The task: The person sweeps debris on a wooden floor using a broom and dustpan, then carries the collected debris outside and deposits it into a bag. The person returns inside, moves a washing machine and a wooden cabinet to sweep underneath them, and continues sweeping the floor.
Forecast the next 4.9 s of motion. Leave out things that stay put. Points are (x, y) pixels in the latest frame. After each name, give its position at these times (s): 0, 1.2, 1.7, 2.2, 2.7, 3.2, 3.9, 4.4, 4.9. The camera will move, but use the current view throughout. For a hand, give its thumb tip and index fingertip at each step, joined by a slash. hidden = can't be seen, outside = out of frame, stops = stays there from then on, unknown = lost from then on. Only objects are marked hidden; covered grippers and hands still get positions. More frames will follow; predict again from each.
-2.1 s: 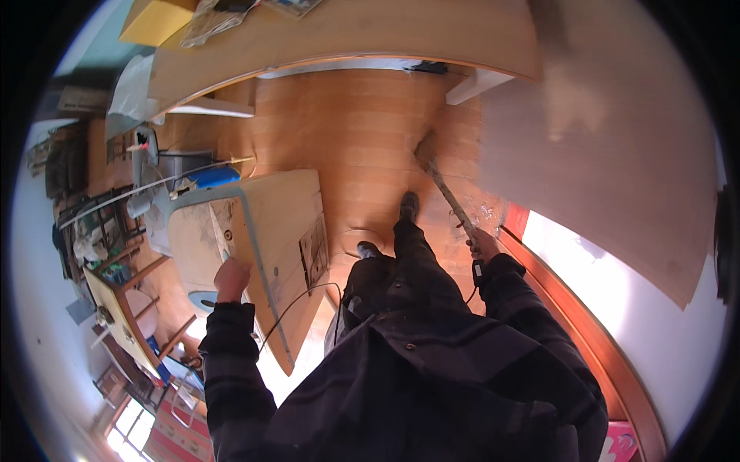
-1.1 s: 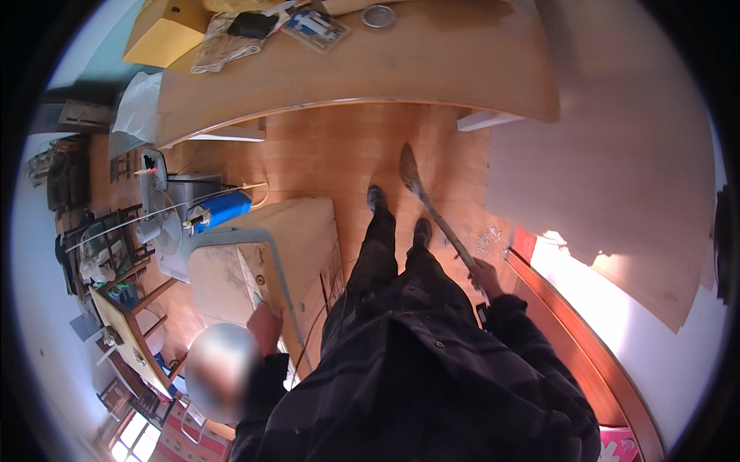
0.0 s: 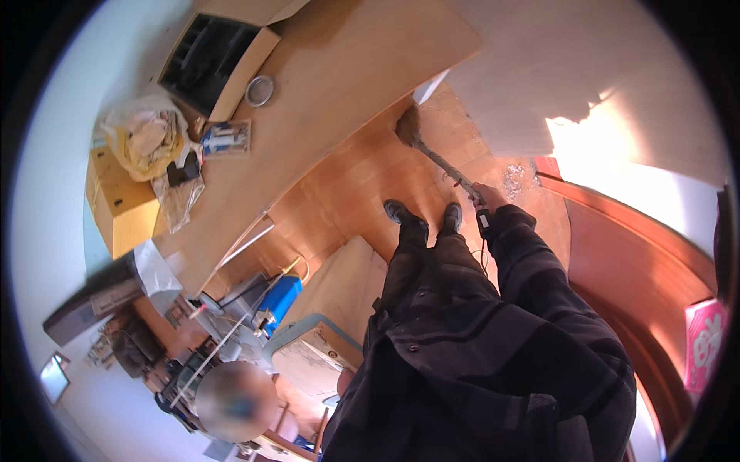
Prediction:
straw broom with long handle: (432, 156) (441, 205) (446, 178) (492, 135) (450, 35) outside outside outside (424, 26)
left hand: (360, 366)/(350, 374) (354, 302)/(337, 304) (313, 263)/(304, 270) (324, 104)/(300, 103) (346, 89)/(307, 83) (347, 96)/(313, 86) stops
right hand: (474, 183)/(470, 188) (479, 235)/(477, 238) (483, 206)/(481, 212) (531, 205)/(530, 203) (501, 85)/(497, 87) (430, 9)/(427, 15) outside/(420, 1) (419, 9)/(415, 13) (471, 47)/(463, 53)

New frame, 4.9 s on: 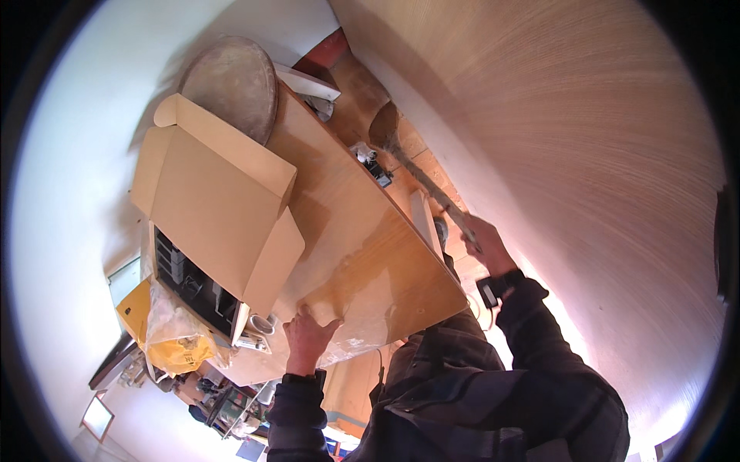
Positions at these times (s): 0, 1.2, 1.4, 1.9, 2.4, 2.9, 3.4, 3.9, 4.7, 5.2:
straw broom with long handle: (416, 173) (397, 158) (425, 187) (423, 198) (425, 207) (427, 210) (442, 216) (452, 218) (437, 195) (365, 91)
right hand: (468, 217)/(459, 216) (435, 199)/(430, 204) (462, 238)/(455, 239) (468, 243)/(465, 237) (475, 255)/(473, 252) (475, 258)/(475, 250) (480, 253)/(479, 250) (490, 265)/(490, 258) (480, 248)/(476, 247) (390, 122)/(390, 115)

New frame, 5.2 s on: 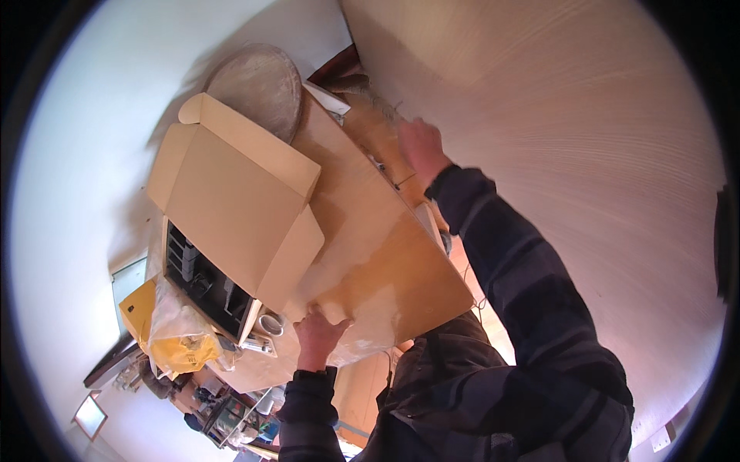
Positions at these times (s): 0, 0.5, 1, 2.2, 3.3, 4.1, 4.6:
straw broom with long handle: (379, 104) (382, 111) (407, 133) (455, 203) (481, 277) (446, 184) (489, 260)
left hand: (351, 323)/(317, 307) (351, 325)/(317, 307) (352, 323)/(315, 305) (345, 318)/(311, 302) (338, 276)/(317, 268) (377, 276)/(343, 252) (381, 277)/(344, 247)
right hand: (401, 133)/(402, 127) (404, 140)/(404, 133) (441, 183)/(439, 176) (483, 259)/(481, 248) (493, 333)/(492, 324) (460, 235)/(459, 226) (502, 317)/(501, 309)

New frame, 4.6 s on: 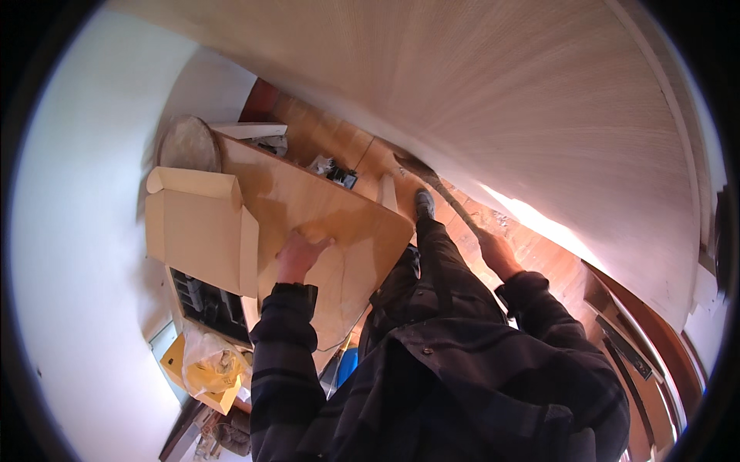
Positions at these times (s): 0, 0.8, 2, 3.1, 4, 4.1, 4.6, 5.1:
straw broom with long handle: (443, 192) (442, 194) (440, 229) (399, 281) (386, 280) (386, 282) (406, 272) (437, 273)
left hand: (334, 243)/(299, 232) (325, 238)/(304, 231) (379, 261)/(347, 240) (379, 256)/(351, 230) stops
right hand: (482, 240)/(479, 233) (479, 238)/(477, 232) (458, 254)/(453, 257) (416, 316)/(412, 314) (392, 305)/(385, 307) (397, 315)/(391, 315) (422, 305)/(419, 303) (452, 313)/(449, 309)

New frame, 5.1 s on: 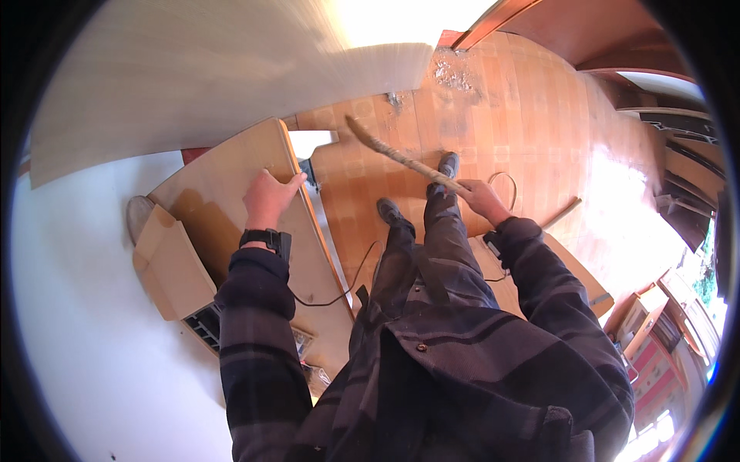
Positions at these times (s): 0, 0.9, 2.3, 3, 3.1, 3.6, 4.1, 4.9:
straw broom with long handle: (401, 158) (379, 139) (385, 188) (388, 184) (367, 180) (402, 137) (311, 101) (322, 82)
left hand: (303, 178)/(271, 179) (303, 183)/(272, 186) (304, 179)/(274, 185) (304, 183)/(273, 186) (304, 183)/(274, 185) (306, 192)/(273, 190) stops
right hand: (455, 187)/(452, 188) (421, 148)/(424, 151) (440, 204)/(439, 205) (439, 202)/(436, 202) (417, 188)/(416, 189) (465, 151)/(467, 155) (355, 86)/(358, 87) (364, 68)/(360, 69)

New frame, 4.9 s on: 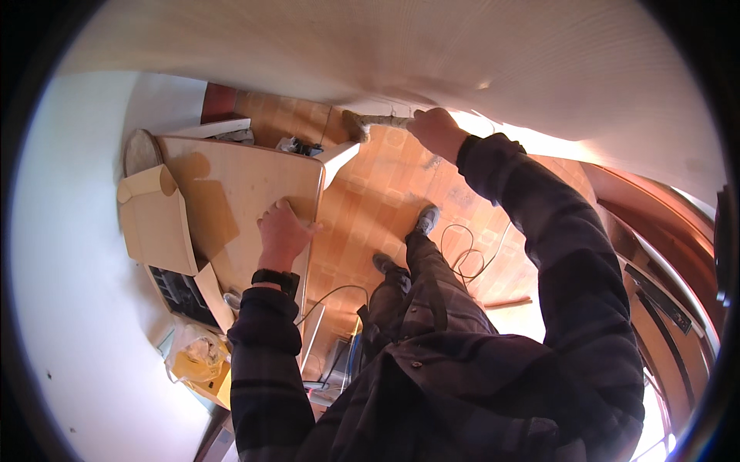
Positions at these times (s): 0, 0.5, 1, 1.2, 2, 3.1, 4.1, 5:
straw broom with long handle: (378, 120) (440, 159) (417, 199) (396, 196) (391, 224) (399, 251) (370, 245) (482, 229)
left hand: (316, 227)/(285, 204) (314, 222)/(285, 202) (313, 217)/(286, 200) (314, 216)/(284, 200) (317, 210)/(293, 203) (317, 211)/(291, 200) (315, 209)/(289, 199) (311, 210)/(286, 194)
right hand: (424, 131)/(420, 130) (482, 194)/(476, 184) (459, 247)/(452, 249) (419, 230)/(418, 236) (419, 269)/(421, 265) (436, 289)/(436, 285) (403, 277)/(406, 277) (512, 273)/(512, 271)

